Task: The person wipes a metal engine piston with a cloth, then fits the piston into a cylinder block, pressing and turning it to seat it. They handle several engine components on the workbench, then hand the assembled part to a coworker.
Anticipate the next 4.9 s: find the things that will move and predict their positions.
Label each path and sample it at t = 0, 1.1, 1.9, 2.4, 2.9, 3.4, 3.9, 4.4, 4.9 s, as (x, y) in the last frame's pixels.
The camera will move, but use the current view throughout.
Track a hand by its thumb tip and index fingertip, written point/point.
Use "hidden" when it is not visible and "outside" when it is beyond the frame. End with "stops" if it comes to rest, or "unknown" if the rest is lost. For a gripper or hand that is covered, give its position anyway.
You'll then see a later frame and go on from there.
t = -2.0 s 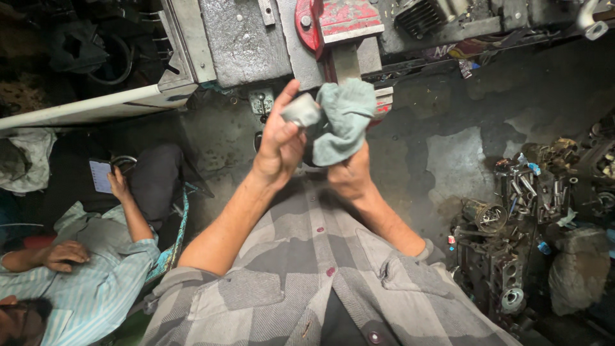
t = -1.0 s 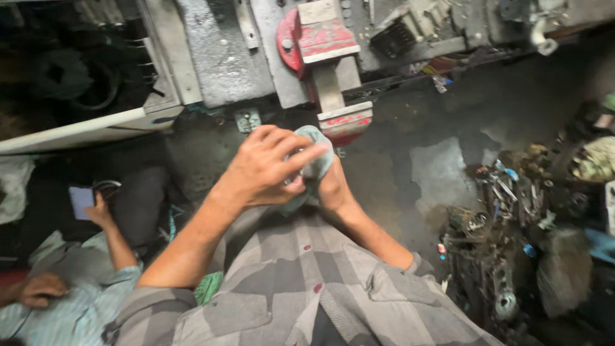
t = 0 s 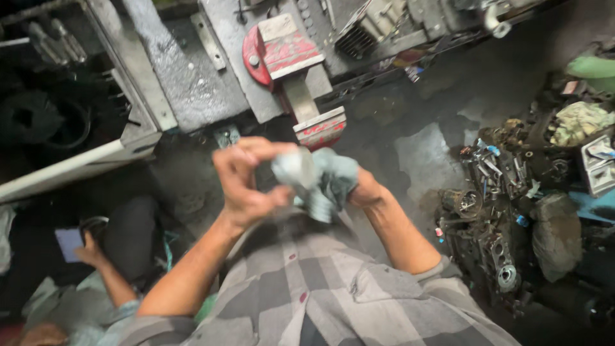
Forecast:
small silver piston: (294, 168) (298, 164) (334, 148) (421, 124) (528, 211) (488, 172) (495, 89) (460, 49) (456, 21)
pale green cloth: (329, 181) (317, 145) (348, 171) (427, 180) (519, 203) (485, 158) hidden hidden hidden
left hand: (294, 191)/(252, 160) (304, 178)/(294, 146) (333, 174)/(319, 111) (422, 151)/(416, 91) (525, 226)/(560, 182) (491, 177)/(521, 162) (484, 103)/(505, 75) (459, 62)/(456, 31) (464, 34)/(435, 17)
right hand: (328, 158)/(310, 177) (329, 146)/(306, 134) (357, 182)/(344, 158) (464, 197)/(454, 163) (517, 217)/(512, 197) (499, 160)/(482, 152) (448, 111)/(448, 101) (443, 48)/(432, 53) (421, 20)/outside

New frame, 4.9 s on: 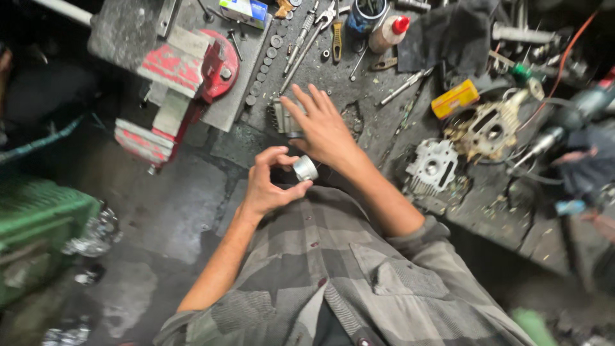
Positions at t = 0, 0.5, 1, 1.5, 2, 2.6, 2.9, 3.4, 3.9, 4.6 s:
small silver piston: (305, 168) (281, 171) (278, 142) (275, 141) (275, 139) hidden hidden hidden hidden hidden
grey finned cylinder block: (286, 117) (291, 109) (291, 108) (292, 111) (294, 110) (301, 118) (295, 121) (284, 130) stops
left hand: (309, 184)/(282, 148) (286, 172)/(245, 158) (283, 147)/(248, 133) (277, 142)/(256, 128) (275, 139)/(260, 127) (283, 127)/(269, 116) (299, 126)/(275, 111) (294, 136)/(273, 106) stops
right hand: (294, 142)/(283, 97) (300, 136)/(283, 88) (284, 133)/(301, 84) (284, 132)/(302, 86) (281, 128)/(304, 85) (300, 135)/(317, 101) (294, 143)/(323, 112) (292, 148)/(324, 117) (291, 148)/(321, 116) (305, 135)/(308, 109)

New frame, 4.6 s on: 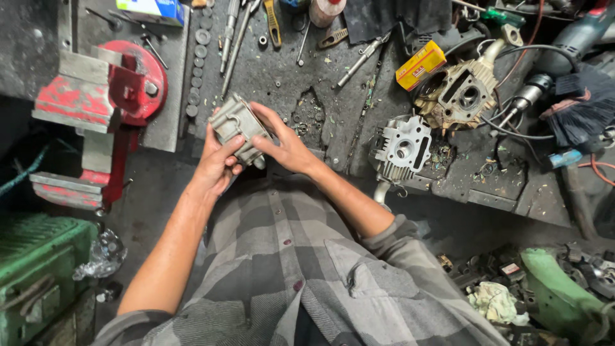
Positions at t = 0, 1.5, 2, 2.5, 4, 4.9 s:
grey finned cylinder block: (240, 129) (235, 128) (238, 128) (239, 143) (260, 94) (262, 103)
left hand: (241, 139)/(219, 109) (240, 137)/(219, 109) (241, 134)/(218, 107) (231, 164)/(264, 128) (285, 102)/(261, 70) (288, 113)/(261, 77)
right hand: (256, 140)/(256, 107) (246, 91)/(241, 103) (259, 68)/(231, 76) (349, 110)/(314, 98) (281, 116)/(293, 108) (273, 130)/(290, 106)

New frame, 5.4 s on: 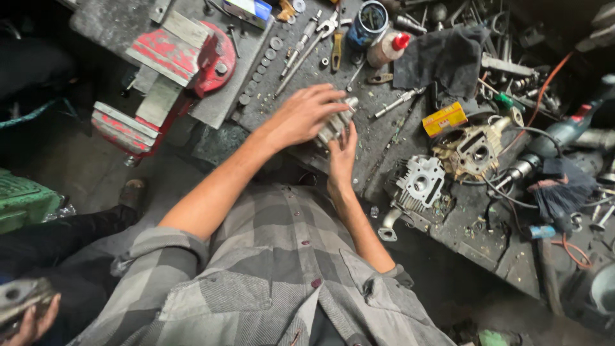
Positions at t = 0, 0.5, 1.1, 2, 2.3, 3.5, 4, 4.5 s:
grey finned cylinder block: (332, 122) (331, 120) (311, 108) (300, 116) stops
square silver cylinder head: (24, 300) (24, 300) (24, 300) (180, 108) (197, 123) (330, 176) (325, 180) (331, 180)
left hand: (329, 120)/(348, 105) (353, 116)/(354, 106) (313, 89)/(305, 70) (206, 174)/(190, 143) (219, 174)/(186, 128) (333, 194)/(328, 181) (323, 192)/(325, 179) (324, 188)/(321, 172)
right hand: (328, 133)/(348, 113) (336, 140)/(340, 126) (321, 132)/(340, 107) (204, 83)/(193, 63) (216, 106)/(209, 87) (343, 201)/(341, 191) (326, 204)/(325, 197) (341, 199)/(357, 184)

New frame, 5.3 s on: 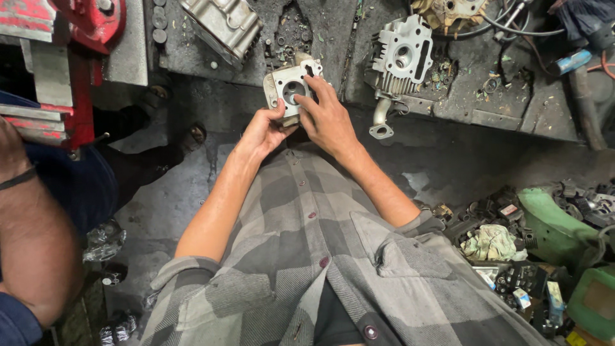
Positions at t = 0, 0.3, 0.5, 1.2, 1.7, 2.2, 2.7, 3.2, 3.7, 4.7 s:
square silver cylinder head: (294, 88) (294, 89) (293, 90) (291, 88) (291, 86) (289, 85) (288, 87) (288, 86) (287, 86) (268, 121)
left hand: (284, 96)/(295, 95) (285, 96)/(295, 95) (285, 95)/(295, 93) (287, 88)/(299, 90) (287, 88)/(299, 89) (290, 89)/(300, 90) (290, 88)/(301, 88) (290, 87)/(301, 88) (290, 87)/(301, 88) (266, 122)/(271, 111)
right hand: (301, 111)/(298, 95) (302, 110)/(299, 98) (300, 106)/(296, 90) (298, 102)/(293, 85) (297, 98)/(296, 86) (295, 96)/(294, 84) (295, 94)/(292, 82) (295, 95)/(292, 83) (295, 96)/(292, 84) (329, 87)/(327, 80)

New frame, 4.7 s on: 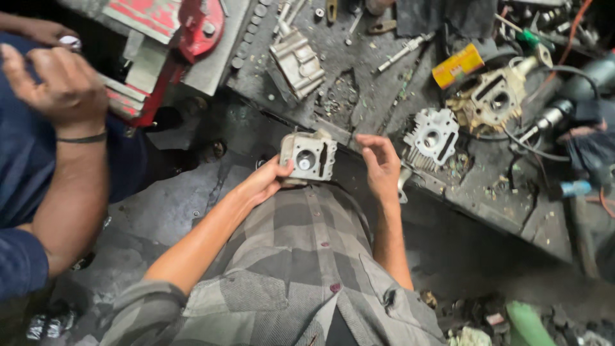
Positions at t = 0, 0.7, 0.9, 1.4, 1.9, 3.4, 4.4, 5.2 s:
square silver cylinder head: (308, 157) (181, 139) (166, 147) (160, 151) (105, 161) (105, 161) (105, 161) hidden
left hand: (299, 157)/(305, 150) (194, 157)/(206, 137) (184, 163)/(194, 141) (182, 168)/(194, 145) (133, 206)/(150, 169) (320, 89)/(317, 54) (309, 95)/(310, 42) (311, 94)/(316, 44)
right hand: (363, 146)/(364, 140) (298, 144)/(292, 143) (293, 145)/(286, 143) (284, 145)/(277, 144) (274, 154)/(268, 155) (341, 153)/(336, 143) (318, 160)/(312, 152) (322, 166)/(317, 158)

